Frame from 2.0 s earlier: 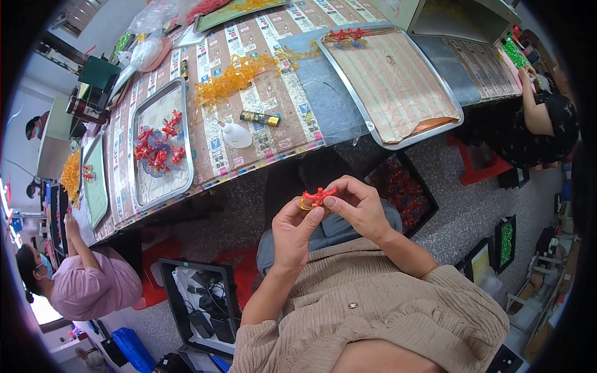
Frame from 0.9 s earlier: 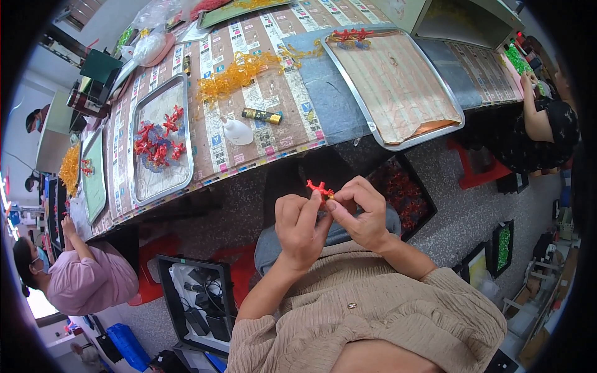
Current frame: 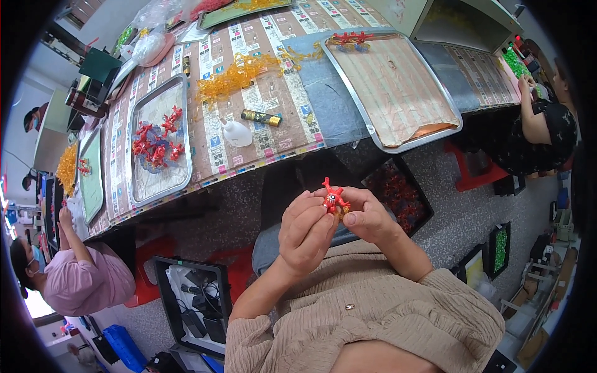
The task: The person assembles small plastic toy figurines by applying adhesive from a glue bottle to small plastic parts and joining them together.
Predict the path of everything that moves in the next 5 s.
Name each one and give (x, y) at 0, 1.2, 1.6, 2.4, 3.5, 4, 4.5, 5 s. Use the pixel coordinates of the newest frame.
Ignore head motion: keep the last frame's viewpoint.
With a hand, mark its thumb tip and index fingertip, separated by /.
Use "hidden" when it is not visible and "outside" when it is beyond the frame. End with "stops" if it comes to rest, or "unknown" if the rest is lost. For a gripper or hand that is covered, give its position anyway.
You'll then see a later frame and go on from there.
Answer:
red toy figurine with yellow ring and blue base: (334, 199) (330, 199) (331, 199) (316, 194) (321, 181) (362, 57) (360, 51) (360, 51)
left hand: (337, 218)/(333, 217) (335, 217)/(331, 218) (335, 217)/(331, 217) (312, 212)/(306, 196) (303, 202)/(311, 189) (293, 213)/(296, 205) (226, 208)/(228, 202) (152, 166)/(148, 154)
right hand: (347, 219)/(318, 194) (344, 215)/(317, 197) (344, 216)/(317, 197) (331, 209)/(329, 196) (338, 182)/(336, 170) (374, 59)/(373, 54) (382, 66)/(379, 57) (348, 203)/(342, 197)

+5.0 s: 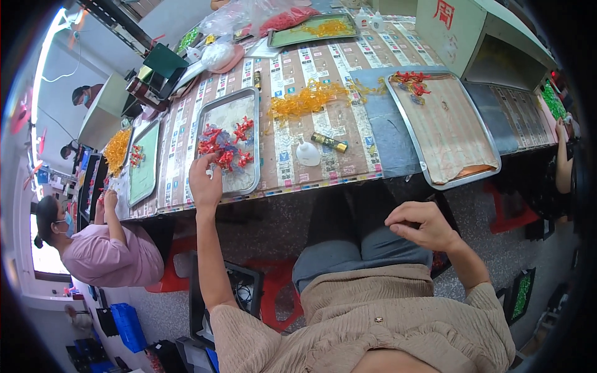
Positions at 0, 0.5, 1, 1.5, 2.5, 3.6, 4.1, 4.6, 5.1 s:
red toy figurine with blue base: hidden (213, 166) (314, 220) (329, 216) (375, 192) (383, 185) (370, 203) (373, 215) (372, 232)
translucent yellow plastic ring: hidden hidden hidden hidden hidden (381, 195) (366, 212) (368, 224) (368, 242)
left hand: (217, 167)/(214, 155) (214, 173)/(211, 163) (317, 226)/(310, 207) (332, 224)/(326, 208) (377, 196)/(376, 185) (376, 200)/(379, 187) (367, 216)/(367, 205) (369, 225)/(372, 216) (366, 251)/(366, 231)
right hand: (395, 229)/(391, 223) (377, 238)/(372, 233) (337, 232)/(333, 211) (345, 235)/(344, 216) (431, 172)/(434, 161) (397, 190)/(392, 177) (382, 214)/(385, 206) (385, 229)/(388, 220) (386, 242)/(385, 234)

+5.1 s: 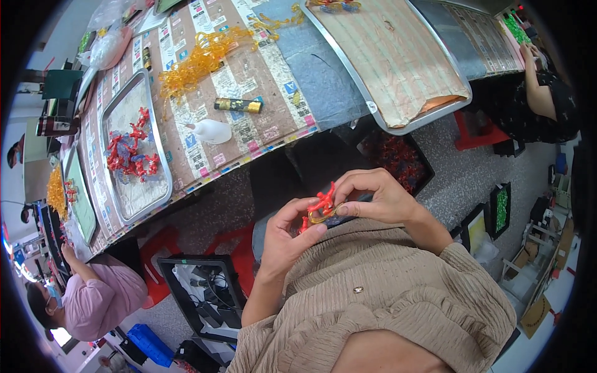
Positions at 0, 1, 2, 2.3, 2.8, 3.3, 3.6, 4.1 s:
red toy figurine with blue base: (324, 202) (318, 195) (327, 218) (335, 228) (343, 245) (345, 250) (347, 252) (348, 254)
red toy figurine with blue base: (304, 225) (158, 163) stops
translucent yellow plastic ring: (322, 215) (313, 205) (329, 229) (337, 239) (343, 256) (344, 262) stops
left hand: (323, 227)/(316, 201) (200, 200)/(189, 186) (323, 224)/(327, 214) (330, 232)/(334, 225) (339, 246)/(344, 242) (340, 251)/(346, 248) (342, 254)/(347, 250) (343, 257)/(349, 252)
right hand: (343, 212)/(340, 203) (335, 207)/(337, 197) (343, 229)/(340, 219) (349, 240)/(345, 229) (355, 257)/(354, 248) (357, 262)/(356, 253) stops

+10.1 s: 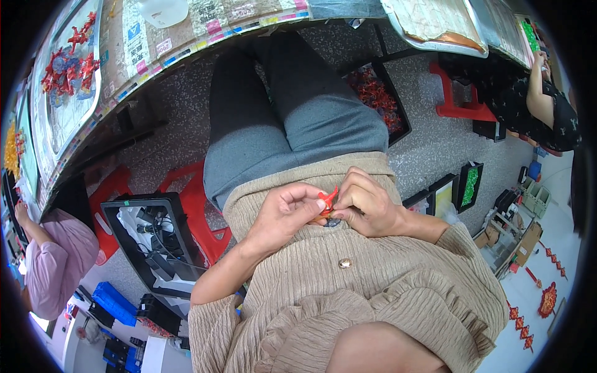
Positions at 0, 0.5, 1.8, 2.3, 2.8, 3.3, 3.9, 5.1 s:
red toy figurine with blue base: (328, 200) (329, 201) (330, 200) (330, 199) (323, 203) (323, 201) (318, 193) (321, 184)
translucent yellow plastic ring: (326, 214) (325, 216) (326, 215) (326, 215) (315, 217) (315, 215) (321, 202) (316, 197)
left hand: (322, 201)/(330, 198) (322, 202)/(329, 199) (324, 201)/(330, 199) (325, 201)/(330, 200) (328, 223)/(328, 200) (327, 219)/(325, 196) (321, 207)/(320, 186) (327, 197)/(324, 179)
right hand: (333, 217)/(345, 209) (334, 218)/(345, 209) (334, 217)/(345, 209) (334, 216)/(345, 209) (333, 216)/(343, 208) (334, 213)/(344, 206) (346, 188)/(335, 183) (339, 192)/(331, 180)

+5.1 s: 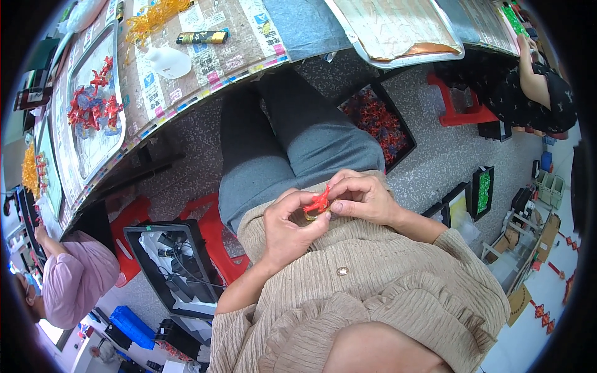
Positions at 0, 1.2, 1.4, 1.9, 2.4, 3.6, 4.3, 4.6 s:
red toy figurine with blue base: (318, 203) (318, 203) (318, 202) (317, 196) (316, 199) (301, 170) (314, 144) (313, 140)
translucent yellow plastic ring: (314, 215) (314, 215) (314, 215) (315, 209) (312, 208) (299, 180) (306, 154) (304, 150)
left hand: (325, 215)/(320, 199) (325, 213)/(320, 201) (324, 214)/(319, 201) (327, 212)/(322, 190) (326, 213)/(321, 193) (305, 188)/(299, 152) (307, 169)/(302, 140) (304, 165)/(299, 140)
right hand: (335, 209)/(327, 199) (334, 211)/(327, 201) (334, 210)/(327, 201) (334, 205)/(329, 197) (333, 208)/(327, 196) (322, 178)/(316, 154) (328, 134)/(323, 129) (328, 132)/(321, 126)

